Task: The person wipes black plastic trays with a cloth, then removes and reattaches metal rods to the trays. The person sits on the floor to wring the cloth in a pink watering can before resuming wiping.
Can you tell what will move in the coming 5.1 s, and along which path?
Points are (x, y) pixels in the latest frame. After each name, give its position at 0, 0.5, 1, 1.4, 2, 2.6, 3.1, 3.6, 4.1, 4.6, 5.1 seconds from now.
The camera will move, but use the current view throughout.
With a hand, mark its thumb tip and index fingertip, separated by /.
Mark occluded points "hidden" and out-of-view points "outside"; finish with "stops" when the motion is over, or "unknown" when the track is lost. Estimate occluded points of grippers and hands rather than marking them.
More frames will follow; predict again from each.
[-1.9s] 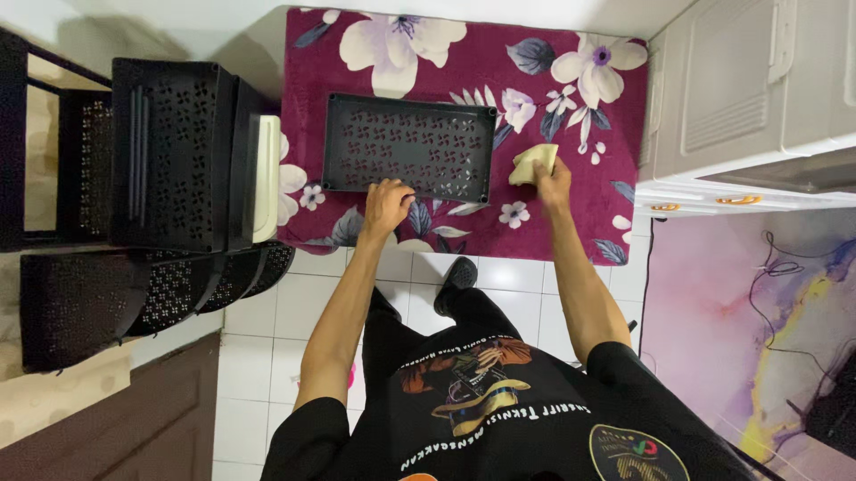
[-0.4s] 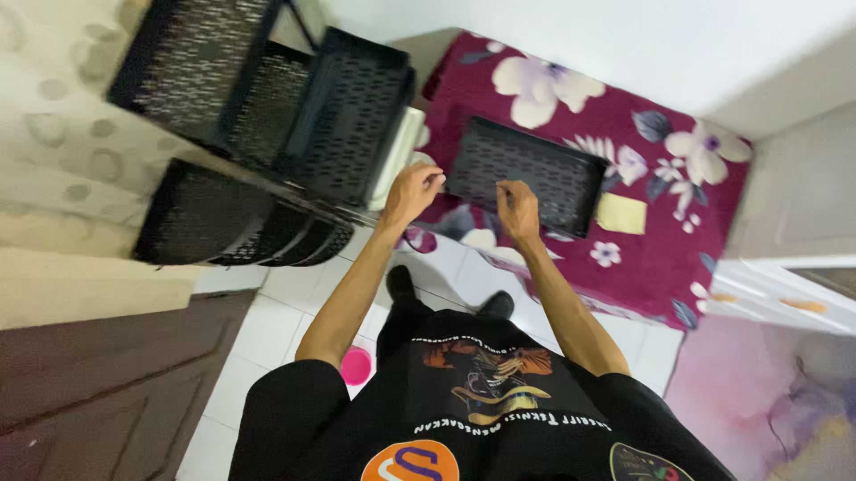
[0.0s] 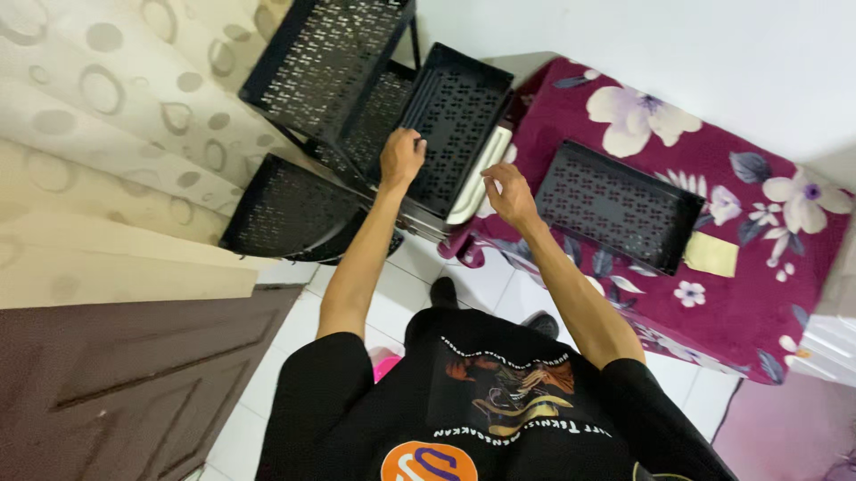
black metal rod: hidden (431, 106) (523, 118) (567, 105) (587, 98) (587, 92) (586, 105) (586, 97) stops
black metal rod: hidden hidden hidden hidden hidden hidden hidden hidden (432, 86) (495, 87) (640, 109)
left hand: (424, 140)/(417, 136) (421, 157)/(419, 131) (492, 146)/(496, 145) (551, 164)/(557, 148) (577, 128)/(577, 118) (579, 121)/(572, 113) (580, 126)/(572, 119) (561, 127)/(553, 105) (421, 135)/(419, 119) (475, 143)/(475, 125) (604, 174)/(607, 161)
right hand: (485, 180)/(483, 172) (460, 178)/(461, 163) (490, 166)/(496, 155) (544, 176)/(551, 166) (619, 176)/(625, 161) (591, 144)/(594, 136) (584, 144)/(585, 141) (579, 135)/(584, 125) (472, 151)/(477, 134) (496, 161)/(500, 152) (586, 195)/(597, 188)

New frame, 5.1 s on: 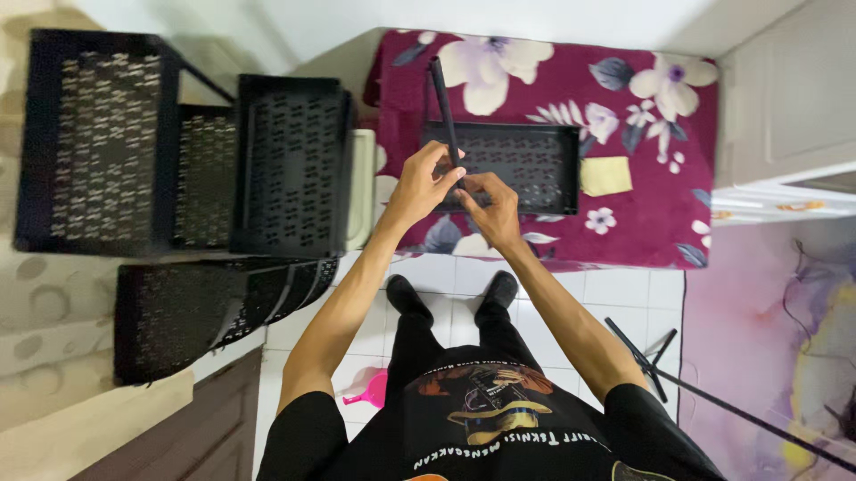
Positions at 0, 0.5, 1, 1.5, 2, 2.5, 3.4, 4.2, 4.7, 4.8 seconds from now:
black perforated plastic tray: (502, 168) (502, 168) (483, 170) (487, 173) (489, 174) (489, 171) (487, 156) stops
black metal rod: (445, 114) (605, 96) (654, 84) (661, 80) (661, 89) (654, 92) (579, 94) stops
black metal rod: hidden hidden hidden hidden hidden hidden hidden (257, 147) (299, 138) (307, 126)
left hand: (462, 170)/(458, 156) (562, 143)/(562, 132) (593, 119)/(588, 109) (599, 120)/(594, 111) (599, 126)/(597, 115) (595, 125)/(591, 116) (309, 206)/(296, 203) (271, 192)/(259, 171) (314, 177)/(307, 172) (330, 171)/(325, 166)
right hand: (459, 193)/(466, 181) (557, 181)/(563, 172) (563, 184)/(570, 174) (570, 181)/(572, 176) (574, 180)/(576, 174) (573, 181)/(575, 174) (410, 191)/(409, 176) (321, 227)/(314, 211) (363, 205)/(356, 194) (394, 199)/(391, 188)

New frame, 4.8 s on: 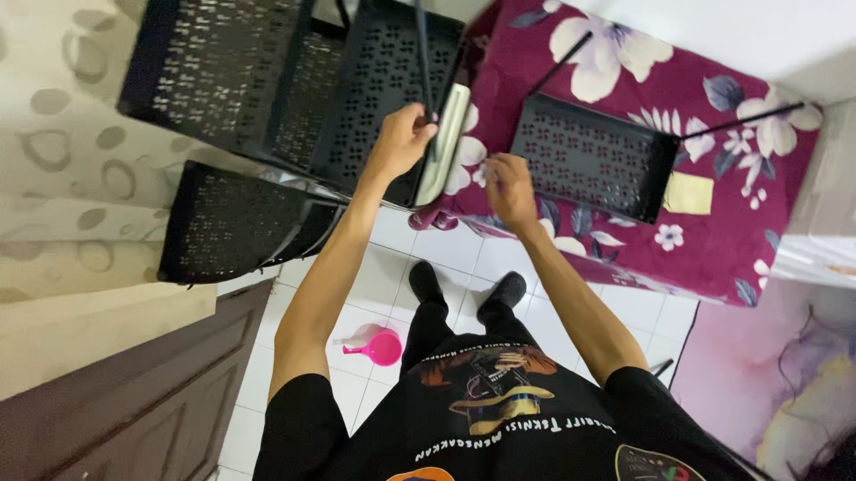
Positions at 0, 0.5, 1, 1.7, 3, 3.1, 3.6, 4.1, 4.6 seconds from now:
black metal rod: (425, 73) (503, 135) (534, 131) (531, 124) (518, 157) (519, 159) (509, 165) (524, 158) (524, 158)
left hand: (433, 127)/(428, 120) (508, 166)/(505, 157) (534, 151)/(527, 143) (532, 143)/(519, 134) (515, 171)/(509, 160) (516, 172)/(511, 159) (512, 172)/(504, 168) (415, 135)/(411, 129) (423, 135)/(419, 127)
right hand: (487, 173)/(489, 162) (535, 198)/(536, 192) (557, 189)/(557, 184) (550, 185)/(550, 180) (532, 190)/(532, 187) (534, 191)/(533, 187) (532, 193)/(529, 190) (490, 195)/(493, 185) (429, 176)/(428, 155)

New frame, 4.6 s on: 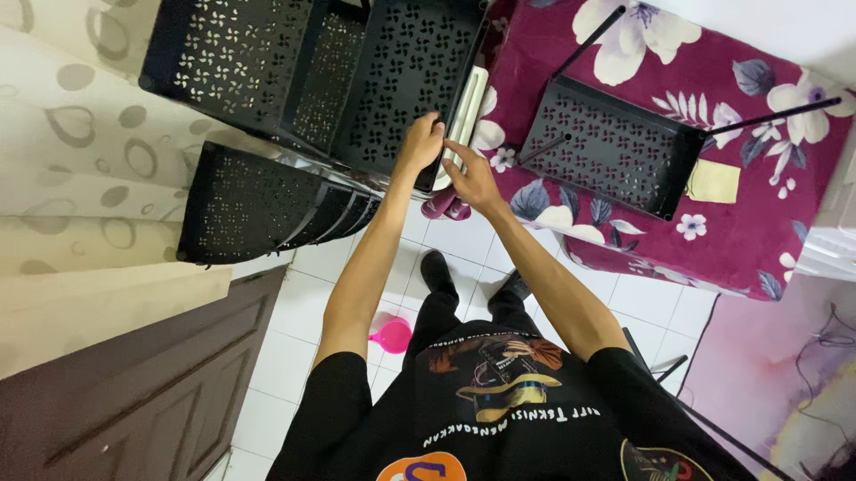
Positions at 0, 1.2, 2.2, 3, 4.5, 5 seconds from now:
black perforated plastic tray: (611, 147) (611, 147) (593, 143) (592, 142) (601, 124) (618, 136)
black metal rod: (590, 41) (590, 41) (590, 41) (568, 43) (665, 75) hidden
black metal rod: (773, 116) (773, 116) (773, 116) (752, 174) (635, 224) (725, 143)
black metal rod: (544, 148) (544, 148) (544, 148) (644, 76) hidden (800, 131)
black metal rod: (455, 80) (684, 169) (695, 225) (769, 165) (709, 210) (740, 248)
left hand: (441, 121)/(437, 113) (673, 200)/(675, 189) (690, 232)/(688, 223) (650, 208)/(656, 204) (619, 206)/(604, 148) (698, 135)/(688, 88)
right hand: (446, 162)/(446, 141) (659, 228)/(667, 222) (665, 233)/(669, 228) (673, 232)/(681, 219) (667, 207)/(668, 200) (638, 239)/(652, 225)

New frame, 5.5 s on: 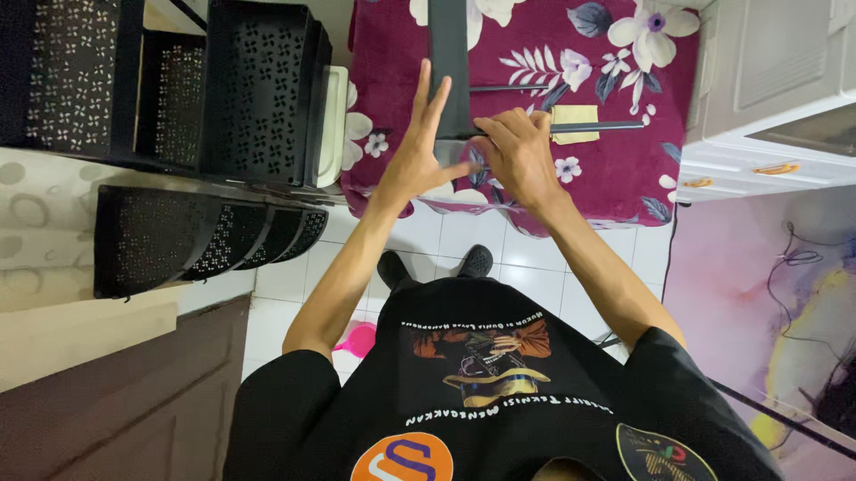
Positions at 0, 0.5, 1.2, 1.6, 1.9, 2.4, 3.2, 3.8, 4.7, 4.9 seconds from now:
black perforated plastic tray: (449, 73) (450, 70) (450, 88) (445, 85) (446, 92) (451, 111) (464, 104) (461, 91) (460, 70) (454, 73)
black metal rod: hidden hidden (607, 33) hidden hidden hidden (520, 233) (514, 224) (483, 153) (474, 160)
black metal rod: (511, 88) (509, 86) hidden hidden hidden hidden (562, 151) (561, 142) (539, 146) (530, 151)
black metal rod: (562, 128) (555, 129) (495, 222) (516, 203) (508, 206) (523, 198) (505, 118) (501, 109) (520, 78) (515, 88)
black metal rod: (513, 167) (497, 165) (503, 168) (501, 172) (534, 46) (522, 64) (550, 37) (547, 29) (617, 23) (610, 30)
left hand: (477, 164)/(444, 80) (472, 141)/(422, 82) (454, 136)/(427, 104) (461, 101)/(431, 67) (461, 105)/(435, 70) (456, 119)/(441, 93) (473, 172)/(440, 108) (474, 160)/(441, 96) (470, 163)/(429, 67) (463, 133)/(430, 70)
right hand: (476, 143)/(477, 123) (514, 137)/(521, 129) (527, 97)/(533, 68) (443, 199)/(446, 181) (442, 193)/(443, 180) (458, 194)/(462, 182) (510, 145)/(515, 134) (500, 130)/(509, 125) (500, 145)/(503, 129) (487, 145)/(493, 143)

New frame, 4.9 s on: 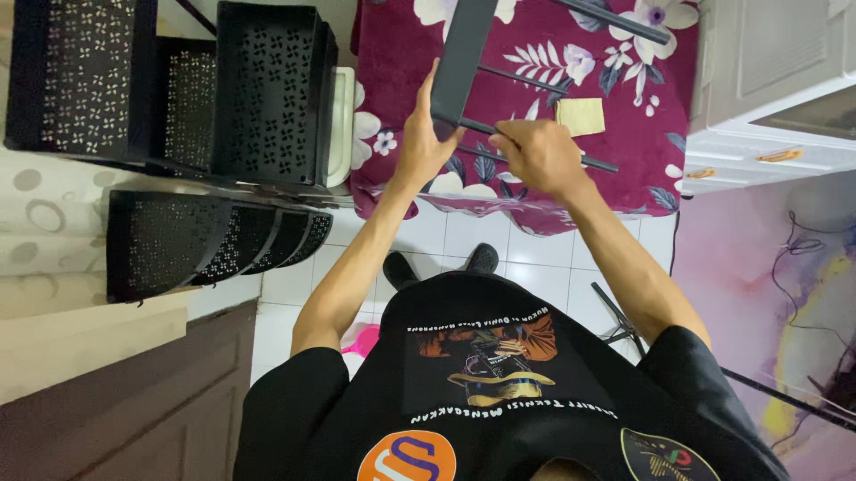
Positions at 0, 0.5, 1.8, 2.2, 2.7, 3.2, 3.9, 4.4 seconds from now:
black perforated plastic tray: (460, 67) (445, 64) (465, 79) (461, 78) (423, 83) stops
black perforated plastic tray: (267, 94) (267, 94) (267, 94) (267, 94) (267, 94) (250, 85) (253, 77) (302, 41)
black metal rod: (481, 154) hidden (575, 106) (562, 122) (547, 107) stops
black metal rod: (538, 144) (537, 92) (372, 89) (369, 108) (362, 99) stops
black metal rod: (522, 80) hidden (571, 18) (577, 17) (562, 7) stops
black metal rod: (618, 20) hidden (391, 9) (386, 13) outside stops
left hand: (468, 128)/(435, 64) (446, 96)/(414, 62) (406, 141)/(412, 127) (401, 142)/(408, 131) (367, 156)/(363, 146) (230, 144)/(192, 125) (217, 140)/(204, 124) (247, 136)/(224, 101)
right hand: (493, 139)/(500, 137) (491, 130)/(494, 105) (492, 149)/(488, 141) (486, 145)/(481, 138) (424, 156)/(423, 142) (287, 146)/(312, 127) (320, 138)/(324, 120) (377, 131)/(384, 81)

